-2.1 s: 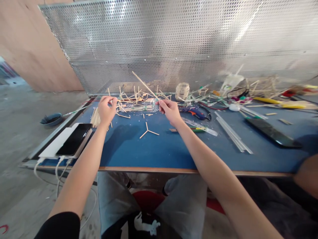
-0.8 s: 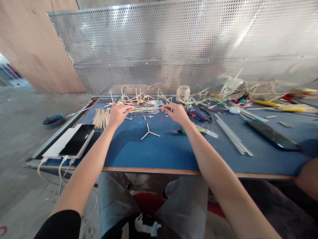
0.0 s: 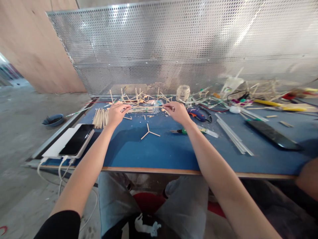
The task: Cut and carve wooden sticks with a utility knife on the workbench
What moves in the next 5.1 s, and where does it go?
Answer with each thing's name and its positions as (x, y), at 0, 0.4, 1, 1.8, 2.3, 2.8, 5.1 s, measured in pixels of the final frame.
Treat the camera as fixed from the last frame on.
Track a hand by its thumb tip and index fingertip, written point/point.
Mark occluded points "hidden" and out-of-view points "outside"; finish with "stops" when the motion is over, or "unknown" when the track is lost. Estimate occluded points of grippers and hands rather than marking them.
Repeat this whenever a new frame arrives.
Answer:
long wooden stick: (147, 107) (146, 107) (146, 108) (144, 109) (144, 109) (144, 109) (139, 111)
glued wooden stick frame: (122, 111) (122, 111) (122, 111) (122, 111) (121, 111) (120, 110) (123, 103)
left hand: (131, 108)/(131, 107) (132, 109)/(131, 108) (132, 109)/(131, 109) (120, 102)/(119, 102) (121, 114)/(116, 116) (120, 112)/(117, 117) (123, 105)/(121, 106)
right hand: (165, 107)/(162, 107) (166, 107)/(162, 109) (163, 109)/(160, 112) (164, 108)/(161, 110) (163, 107)/(161, 109) (163, 107)/(161, 109) (154, 114)/(154, 117)

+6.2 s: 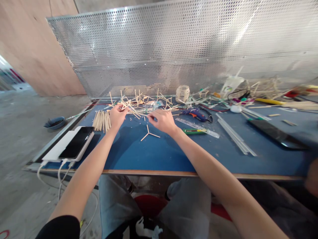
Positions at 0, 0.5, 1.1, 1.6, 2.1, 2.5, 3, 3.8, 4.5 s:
long wooden stick: (138, 113) (137, 111) (137, 111) (138, 111) (138, 111) (137, 111) (139, 112) (147, 109) (146, 109)
left hand: (129, 108)/(126, 108) (131, 107)/(129, 108) (133, 107)/(133, 108) (135, 110)/(134, 113) (136, 110)/(134, 113) (135, 110)/(133, 114) (132, 109)/(130, 112) stops
right hand: (150, 116)/(150, 119) (148, 116)/(148, 119) (146, 117)/(146, 118) (147, 117)/(146, 119) (147, 117)/(146, 118) (147, 117)/(146, 118) (148, 117)/(146, 117) (165, 103)/(165, 107) (163, 105)/(162, 108)

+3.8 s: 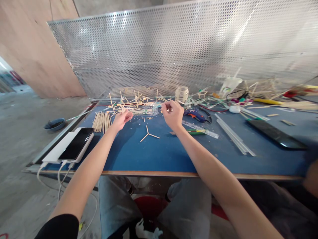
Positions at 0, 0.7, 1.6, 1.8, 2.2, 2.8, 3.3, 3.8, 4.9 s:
long wooden stick: (147, 110) (145, 110) (144, 112) (146, 119) (155, 131) (153, 130) (153, 132) (142, 131) (139, 144)
green utility knife: (193, 132) (193, 132) (193, 132) (193, 132) (188, 132) (196, 121) (190, 123) hidden (179, 126)
clear plastic ruler: (200, 129) (200, 129) (200, 129) (200, 129) (200, 129) (195, 128) (183, 127) hidden (172, 130)
short wooden stick: (144, 137) (144, 137) (144, 137) (144, 137) (144, 137) (144, 137) (141, 138) (128, 138) hidden
short wooden stick: (154, 136) (154, 136) (154, 136) (154, 136) (154, 136) (154, 136) (152, 133) (138, 140) (133, 154)
left hand: (128, 110)/(130, 112) (130, 110)/(130, 112) (140, 116)/(141, 116) (144, 121)/(145, 121) (154, 138)/(152, 135) (153, 135)/(150, 132) (146, 134)/(149, 133) (134, 138)/(141, 137) (133, 156)/(133, 146)
right hand: (164, 105)/(164, 108) (161, 106)/(161, 109) (161, 103)/(160, 112) (181, 90)/(178, 100) (187, 136)/(185, 130) (191, 130)/(193, 126) (188, 131)/(188, 127) unknown

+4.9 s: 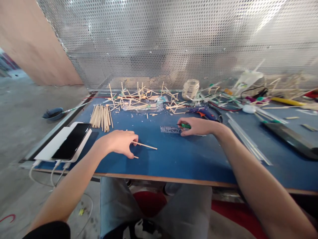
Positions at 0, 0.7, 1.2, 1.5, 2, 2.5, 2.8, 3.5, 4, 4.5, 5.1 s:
long wooden stick: (141, 144) (140, 127) (132, 125) (142, 128) (146, 119) (166, 151) (166, 151) (166, 151) (166, 151) (166, 151) (169, 155)
green utility knife: (186, 126) (188, 125) (188, 125) (187, 126) (176, 135) (191, 115) (178, 132) (193, 119) (187, 123) (179, 129) (191, 121)
clear plastic ruler: (179, 131) (180, 130) (180, 131) (180, 131) (171, 143) (170, 143) (171, 144) (168, 131) (180, 120) (178, 129) (180, 126)
short wooden stick: (135, 157) (139, 131) (139, 131) (139, 131) (139, 131) (139, 131) (139, 131) (139, 131) (139, 131) (139, 131) hidden
left hand: (134, 158)/(134, 146) (135, 133)/(134, 131) (127, 132)/(124, 133) (138, 135)/(135, 132) (142, 123)/(141, 124) (162, 127)/(162, 127) (162, 146)/(159, 138) (155, 129)/(154, 129) (160, 126)/(160, 126) (164, 130)/(165, 132) (152, 150)/(154, 151)
right hand: (182, 135)/(180, 128) (182, 135)/(180, 128) (182, 135)/(180, 128) (182, 135)/(180, 128) (171, 145)/(169, 138) (178, 117)/(180, 110) (174, 145)/(174, 138) (181, 126)/(185, 125) (175, 137)/(167, 111) (169, 141)/(162, 131) (181, 127)/(179, 127)

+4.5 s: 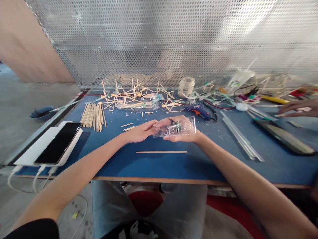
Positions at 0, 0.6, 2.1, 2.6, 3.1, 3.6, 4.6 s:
long wooden stick: (162, 152) (165, 156) (157, 130) (158, 135) (158, 137) stops
green utility knife: (175, 127) (187, 119) (170, 128) (169, 130) (169, 131) (169, 132) (184, 115)
clear plastic ruler: (174, 127) (175, 124) (160, 143) stops
left hand: (160, 129)/(161, 130) (147, 150)/(149, 150) (148, 131)/(149, 132) (150, 132)/(150, 131) (145, 128)/(146, 130) (146, 136)/(146, 138) (147, 136)/(147, 138)
right hand: (164, 140)/(158, 130) (177, 126)/(175, 125) (164, 129)/(156, 122) (163, 134)/(164, 133) (162, 136)/(163, 135) (162, 137)/(163, 136) (173, 111)/(173, 116)

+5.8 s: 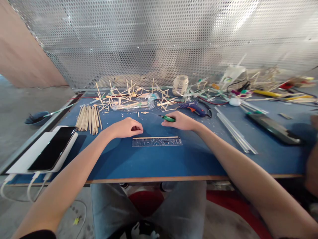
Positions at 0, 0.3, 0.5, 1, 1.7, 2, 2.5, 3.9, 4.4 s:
short wooden stick: hidden (128, 129) (128, 129) (127, 130) (139, 133) (141, 135) (140, 137) (139, 134) (130, 126)
left hand: (142, 132)/(143, 134) (129, 115)/(128, 117) (128, 117)/(125, 119) (130, 131)/(127, 129) (141, 134)/(136, 135) (142, 136)/(137, 137) (142, 136)/(137, 137) (137, 135)/(134, 135) (128, 127)/(126, 127)

